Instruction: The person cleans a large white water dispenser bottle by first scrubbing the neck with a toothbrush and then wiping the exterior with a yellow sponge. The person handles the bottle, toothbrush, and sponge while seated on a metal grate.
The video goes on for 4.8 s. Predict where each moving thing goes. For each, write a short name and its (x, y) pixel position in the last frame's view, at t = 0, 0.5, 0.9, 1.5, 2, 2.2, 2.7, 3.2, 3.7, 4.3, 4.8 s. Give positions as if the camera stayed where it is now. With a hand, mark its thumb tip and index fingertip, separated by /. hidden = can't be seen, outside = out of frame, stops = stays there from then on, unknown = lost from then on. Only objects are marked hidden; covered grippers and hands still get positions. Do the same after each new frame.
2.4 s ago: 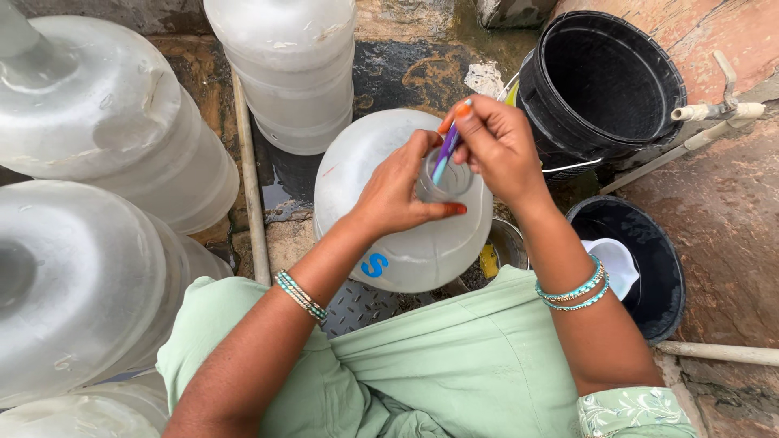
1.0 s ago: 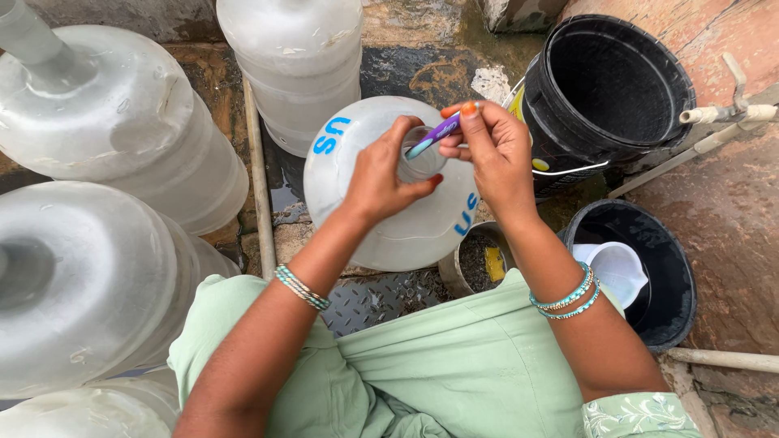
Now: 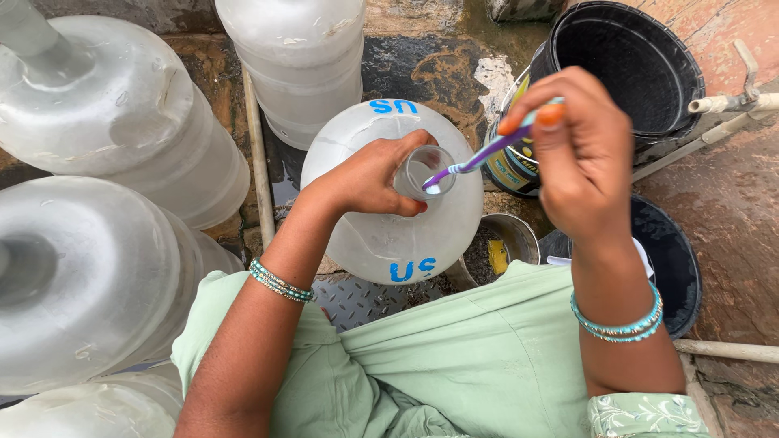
large white water bottle marked with blue US letters: (392, 192) (393, 192) (392, 190) (400, 188) (397, 182) (398, 180) (398, 158) (403, 190) (399, 209) (393, 204) (392, 197)
purple and light blue toothbrush: (489, 151) (499, 154) (455, 154) (505, 161) (456, 144) (444, 138) (447, 137) (457, 142) (455, 156) (507, 150) (476, 149)
left hand: (420, 213)/(435, 152) (417, 210)/(435, 152) (425, 207)/(432, 147) (443, 205)/(436, 148) (444, 195)/(437, 137) (449, 186)/(438, 136) (449, 170)/(440, 116) (456, 186)/(445, 139) (458, 195)/(443, 149) (467, 191)/(432, 128) (438, 187)/(421, 132)
right hand: (536, 106)/(507, 135) (549, 123)/(516, 137) (487, 124)/(467, 129) (541, 142)/(520, 143) (470, 122)/(464, 126) (443, 116)/(442, 120) (449, 127)/(443, 127) (466, 109)/(458, 113) (464, 114)/(455, 122) (553, 121)/(528, 123) (519, 123)/(494, 123)

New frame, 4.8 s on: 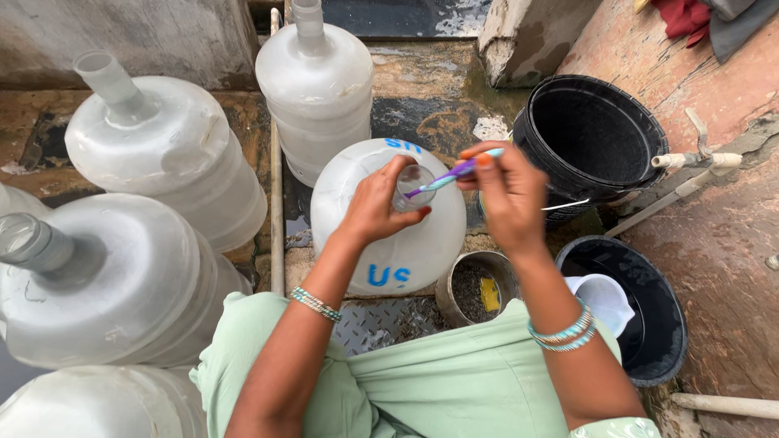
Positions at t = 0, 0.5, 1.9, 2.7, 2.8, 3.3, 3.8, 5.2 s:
large white water bottle marked with blue US letters: (388, 218) (377, 222) (385, 225) (380, 220) (380, 220) (381, 218) (386, 223) (369, 217)
purple and light blue toothbrush: (450, 176) (449, 182) (437, 186) (474, 168) (496, 166) (464, 167) (438, 188) (427, 191)
left hand: (427, 211)/(413, 166) (423, 235)/(430, 187) (427, 232)/(429, 182) (435, 222)/(432, 177) (434, 221)/(430, 177) (437, 215)/(426, 174) (430, 235)/(433, 189) (412, 241)/(425, 189)
right hand: (481, 156)/(466, 158) (476, 157)/(463, 159) (455, 162)/(445, 167) (521, 129)/(510, 137) (544, 123)/(529, 133) (501, 142)/(491, 147) (455, 166)/(443, 174) (449, 168)/(434, 176)

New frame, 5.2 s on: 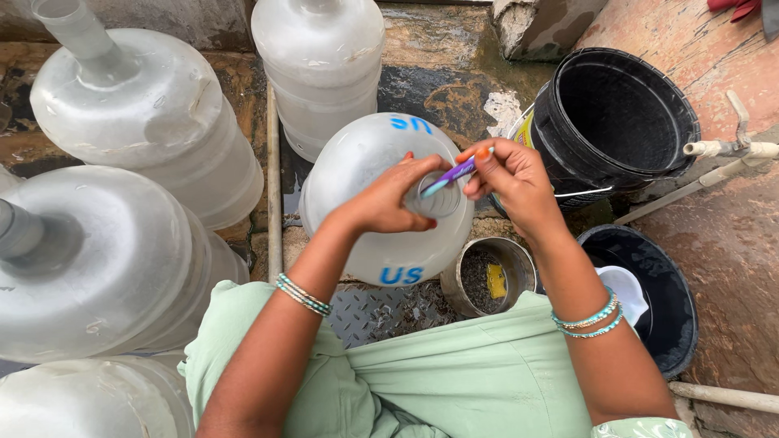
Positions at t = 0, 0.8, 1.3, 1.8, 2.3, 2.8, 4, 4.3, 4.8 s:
large white water bottle marked with blue US letters: (387, 201) (407, 208) (402, 188) (405, 213) (404, 207) (411, 208) (406, 205) stops
purple and light blue toothbrush: (453, 175) (454, 204) (456, 158) (451, 203) (498, 183) (511, 194) (464, 188) (504, 191) (486, 189)
left hand: (432, 228)/(450, 172) (441, 231)/(466, 180) (449, 188)/(427, 134) (434, 243)/(465, 181) (431, 232)/(455, 178) (433, 232)/(457, 179) (430, 228)/(452, 174) stops
right hand: (481, 151)/(462, 158) (452, 172)/(456, 180) (494, 144)/(474, 148) (459, 186)/(455, 190) (558, 146)/(537, 154) (574, 159)/(543, 169) (486, 167)/(473, 171) (561, 164)/(531, 173) (540, 160)/(512, 178)

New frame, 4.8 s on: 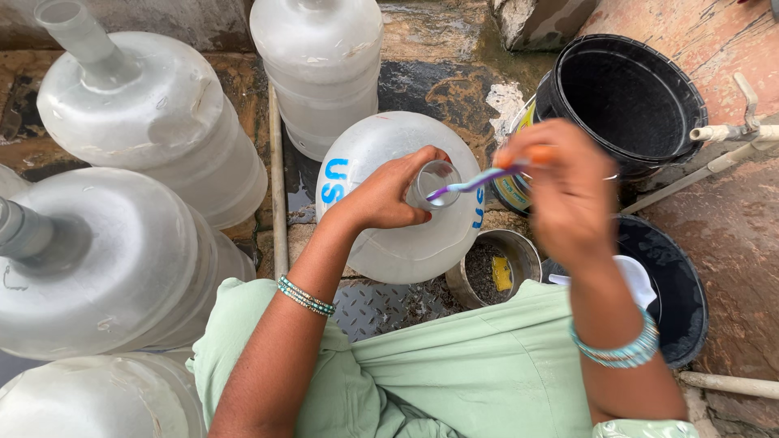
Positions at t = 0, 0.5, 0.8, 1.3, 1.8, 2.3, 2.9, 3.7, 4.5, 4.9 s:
purple and light blue toothbrush: (482, 179) (460, 182) (450, 191) (466, 196) (482, 197) (494, 202) (493, 196) (445, 199) (485, 193) (466, 194)
left hand: (428, 221)/(447, 165) (425, 222)/(446, 164) (428, 223)/(448, 166) (430, 226)/(454, 171) (429, 222)/(455, 170) (428, 226)/(457, 174) (432, 227)/(444, 172) (435, 232)/(453, 175) (433, 234)/(452, 173) (433, 233)/(460, 176)
right hand: (534, 147)/(508, 166) (484, 154)/(466, 161) (469, 173)/(457, 178) (496, 185)/(480, 185) (510, 195)/(499, 204) (549, 208)/(521, 210) (556, 184)/(523, 194) (440, 167)/(446, 181) (537, 166)/(511, 180) (496, 159)/(480, 175)

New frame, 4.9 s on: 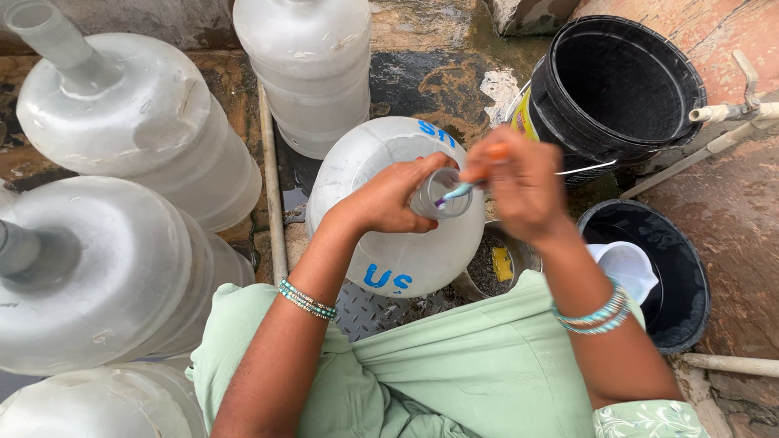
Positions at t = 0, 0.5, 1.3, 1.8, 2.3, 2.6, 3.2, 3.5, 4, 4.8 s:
purple and light blue toothbrush: (463, 189) (461, 180) (481, 186) (491, 186) (505, 177) (468, 179) (477, 183) (468, 183) (477, 191) (470, 180)
left hand: (432, 229)/(455, 170) (443, 229)/(457, 163) (446, 230)/(461, 175) (440, 226)/(454, 163) (440, 219)/(449, 158) (450, 210)/(441, 155) (443, 223)/(457, 163) (447, 221)/(453, 161) (438, 232)/(454, 174) (455, 209)/(453, 156)
right hand: (490, 151)/(475, 169) (479, 142)/(469, 161) (520, 156)/(498, 165) (539, 157)/(511, 172) (584, 149)/(551, 156) (502, 148)/(483, 159) (522, 153)/(499, 163) (493, 147)/(477, 161) (515, 161)/(495, 171) (489, 148)/(483, 160)

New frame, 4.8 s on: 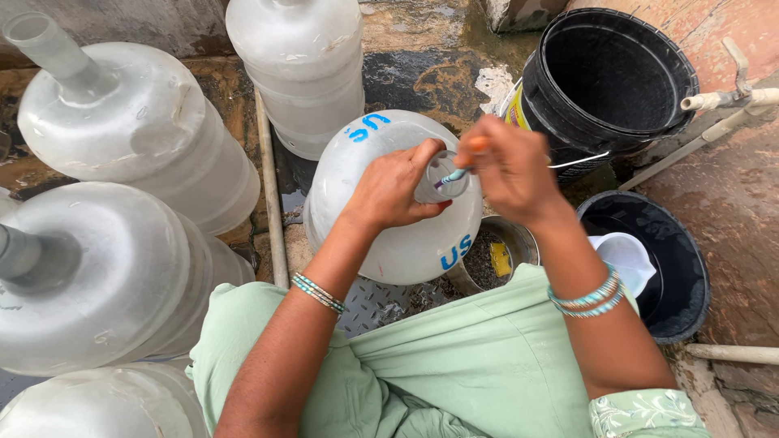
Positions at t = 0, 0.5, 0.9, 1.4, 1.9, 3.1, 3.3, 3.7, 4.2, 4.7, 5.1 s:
large white water bottle marked with blue US letters: (393, 198) (391, 207) (391, 202) (394, 204) (395, 203) (397, 170) (400, 168) (391, 174) (350, 175) (345, 187) (351, 184)
purple and light blue toothbrush: (456, 175) (456, 186) (449, 182) (446, 187) (452, 179) (479, 237) stops
yellow sponge: (500, 259) (500, 259) (500, 259) (500, 259) (500, 259) (500, 259) (490, 238) (484, 249) (490, 210) (381, 204) (373, 97)
left hand: (446, 205)/(442, 152) (431, 228)/(450, 168) (434, 221)/(454, 163) (430, 222)/(449, 168) (433, 225)/(454, 174) (447, 189)/(449, 144) (446, 188)/(453, 144) (436, 191)/(443, 144) (395, 128)/(382, 110) (381, 131)/(373, 117) (385, 147)/(382, 134)
right hand: (472, 142)/(469, 154) (473, 150)/(466, 165) (470, 153)/(466, 160) (457, 160)/(455, 166) (468, 150)/(462, 158) (494, 259)/(498, 256) (492, 242)/(491, 241) (486, 248)/(486, 251) (497, 200)/(497, 203) (391, 236)/(389, 206) (410, 106)/(391, 95)

